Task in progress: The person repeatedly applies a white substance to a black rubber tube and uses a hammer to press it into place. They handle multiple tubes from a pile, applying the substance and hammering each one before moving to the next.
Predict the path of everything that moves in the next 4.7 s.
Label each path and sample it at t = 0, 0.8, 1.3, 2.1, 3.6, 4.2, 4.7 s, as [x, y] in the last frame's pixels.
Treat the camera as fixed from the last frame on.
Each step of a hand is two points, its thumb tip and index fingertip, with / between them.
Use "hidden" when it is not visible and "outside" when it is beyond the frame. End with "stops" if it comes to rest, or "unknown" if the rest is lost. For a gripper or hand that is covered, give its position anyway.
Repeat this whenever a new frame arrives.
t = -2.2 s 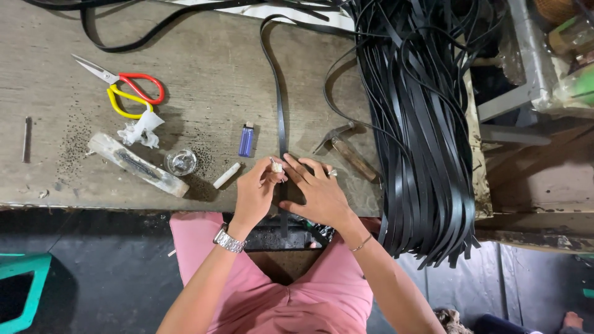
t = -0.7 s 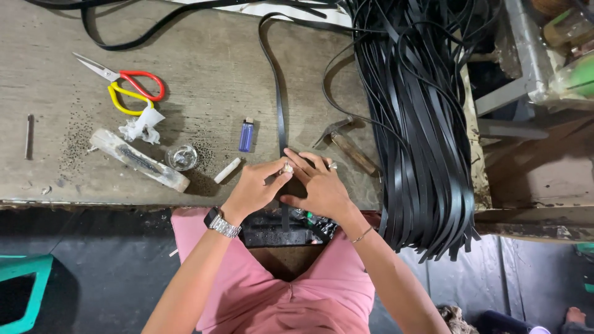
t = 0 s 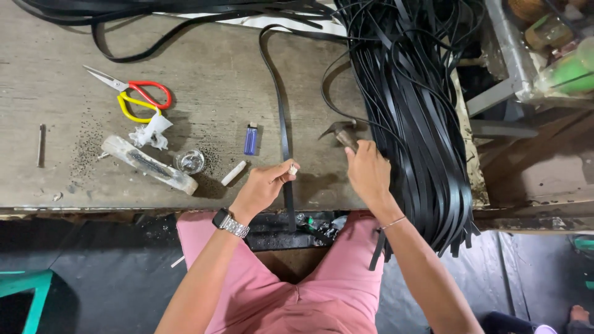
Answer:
wooden-handled hammer: [354, 146] [336, 170] [349, 146] stops
thin metal punch with white wrapping: [292, 172] [293, 172] [291, 170] [266, 150] [280, 157] [281, 158] [283, 160]
left hand: [292, 174]/[296, 161] [290, 177]/[296, 163] [295, 175]/[297, 164] [258, 149]/[261, 131] [281, 161]/[282, 140] [282, 161]/[286, 143] [286, 163]/[289, 148]
right hand: [345, 151]/[360, 145] [334, 188]/[352, 183] [345, 160]/[352, 146] [292, 188]/[291, 162] [291, 195]/[289, 166] stops

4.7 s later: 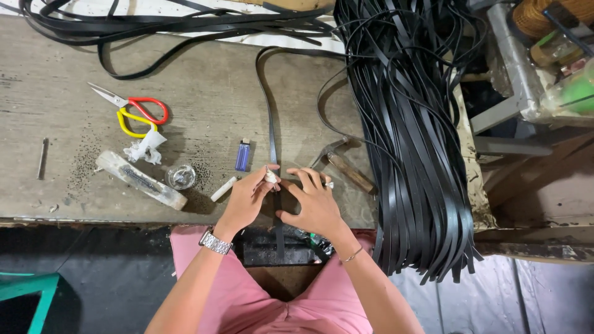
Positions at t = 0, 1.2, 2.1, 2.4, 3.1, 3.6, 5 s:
wooden-handled hammer: [343, 165] [343, 165] [308, 187] [314, 181] [337, 166] stops
thin metal punch with white wrapping: [272, 178] [277, 186] [280, 188] [280, 186] [276, 187] [256, 169] [275, 183]
left hand: [274, 181]/[278, 166] [279, 188]/[285, 181] [273, 190]/[281, 189] [276, 192]/[283, 188] [280, 188]/[284, 184] [256, 169]/[261, 162] [274, 184]/[279, 180]
right hand: [281, 214]/[280, 183] [305, 187]/[307, 169] [308, 204]/[316, 199] [310, 201]/[321, 204] [281, 209]/[285, 186] [277, 214]/[278, 186] [333, 175]/[346, 166]

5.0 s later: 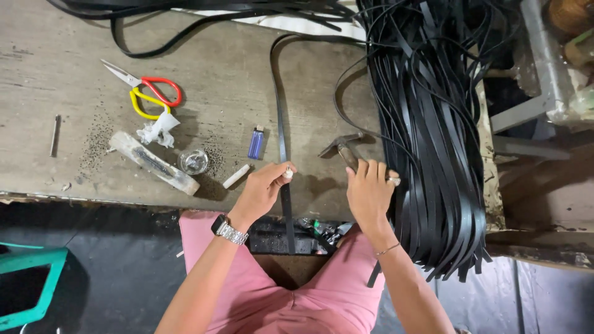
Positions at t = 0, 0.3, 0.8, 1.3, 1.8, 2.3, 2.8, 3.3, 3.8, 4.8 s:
wooden-handled hammer: [354, 162] [346, 164] [327, 174] [357, 155] [356, 157] [356, 157] [356, 157] [356, 157] [356, 157] [319, 175]
thin metal punch with white wrapping: [288, 174] [286, 174] [288, 172] [287, 175] [264, 159] [270, 160] [271, 162] [277, 163] [283, 171] [288, 176]
left hand: [287, 175]/[293, 171] [285, 178]/[291, 171] [283, 178]/[291, 171] [288, 178]/[293, 169] [262, 159]/[262, 148] [269, 163]/[264, 149] [273, 165]/[275, 151] [279, 169]/[281, 158] [286, 174]/[289, 163] [284, 178]/[289, 174]
right hand: [346, 169]/[361, 160] [336, 177]/[346, 172] [317, 193]/[334, 188] [347, 165]/[354, 148] [278, 205]/[281, 167] [281, 202]/[282, 171] [282, 194]/[281, 167] [281, 195]/[284, 169] [316, 174]/[325, 159] [332, 195]/[330, 196]

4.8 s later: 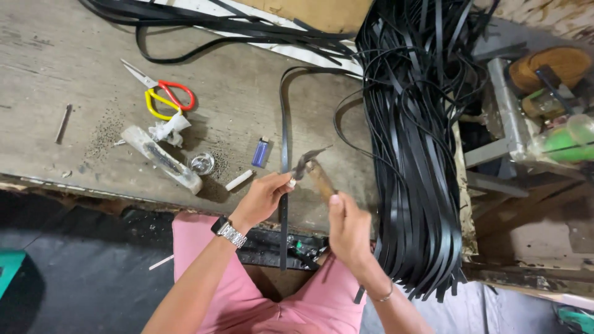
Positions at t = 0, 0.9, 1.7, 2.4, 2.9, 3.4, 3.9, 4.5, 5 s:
wooden-handled hammer: [323, 183] [348, 174] [348, 174] [348, 174] [348, 174] [327, 181] [317, 176] [345, 172] [345, 172]
thin metal punch with white wrapping: [291, 184] [289, 180] [275, 166] [280, 169] [284, 175] [286, 177] [287, 181] [287, 178] [276, 165]
left hand: [287, 186]/[293, 182] [291, 183]/[295, 172] [276, 166]/[278, 156] [281, 174]/[287, 164] [287, 179]/[290, 166] [284, 183]/[290, 171] [284, 183]/[291, 174] [288, 183]/[292, 170] [276, 167]/[279, 154]
right hand: [335, 202]/[331, 204] [320, 191]/[324, 175] [278, 209]/[285, 177] [278, 211]/[287, 182] [336, 185]/[352, 170] [325, 191]/[328, 185] [315, 192]/[324, 185] [320, 181]/[325, 168] [278, 209]/[287, 181]

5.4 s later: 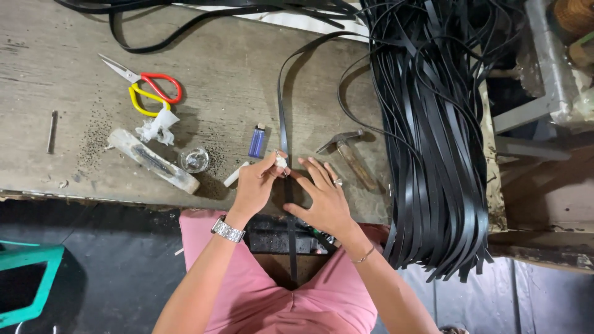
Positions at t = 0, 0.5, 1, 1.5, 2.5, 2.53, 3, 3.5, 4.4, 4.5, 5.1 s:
wooden-handled hammer: [352, 159] [352, 159] [354, 158] [322, 177] [355, 160] [355, 160] [355, 160] [355, 160] [351, 167] [344, 177] [332, 174]
thin metal punch with white wrapping: [281, 163] [284, 165] [290, 173] [292, 175] [290, 174] [290, 173] [279, 164] [285, 166] [293, 175] stops
left hand: [281, 165]/[287, 154] [284, 166]/[290, 158] [291, 176]/[296, 165] [287, 177]/[296, 169] [291, 176]/[293, 164] [292, 176]/[294, 164] [281, 165]/[279, 151] [290, 171]/[292, 157] [290, 181]/[297, 167] stops
right hand: [281, 207]/[289, 172] [283, 207]/[290, 174] [348, 165]/[361, 159] [319, 191]/[329, 187] [292, 189]/[294, 163] [286, 192]/[292, 165] [281, 209]/[289, 170] [281, 209]/[292, 171] [346, 182]/[355, 176] [340, 194]/[346, 188] [332, 189]/[347, 196]

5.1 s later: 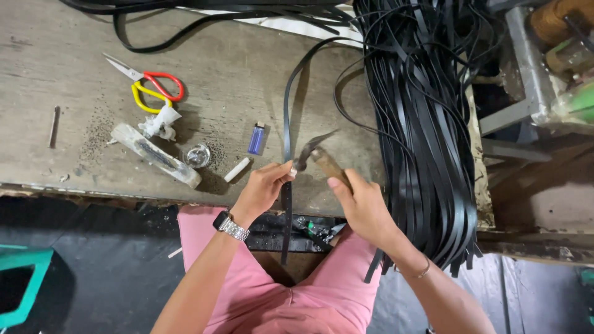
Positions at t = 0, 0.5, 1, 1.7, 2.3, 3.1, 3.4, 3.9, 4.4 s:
wooden-handled hammer: [330, 168] [346, 156] [346, 156] [346, 156] [347, 156] [333, 163] [352, 158] stops
thin metal punch with white wrapping: [292, 173] [293, 170] [278, 158] [284, 164] [290, 172] [291, 172] [289, 172] [273, 156] [282, 162]
left hand: [289, 176]/[297, 160] [290, 175]/[296, 160] [278, 159]/[282, 150] [286, 167]/[291, 157] [289, 175]/[293, 162] [287, 176]/[294, 163] [289, 176]/[295, 161] [272, 157]/[277, 146] [280, 165]/[284, 152]
right hand: [331, 182]/[344, 189] [319, 171]/[326, 153] [281, 200]/[289, 168] [281, 200]/[290, 169] [341, 163]/[352, 161] [329, 177]/[340, 167] [343, 167]/[350, 153] [282, 198]/[287, 170] [283, 203]/[291, 175]

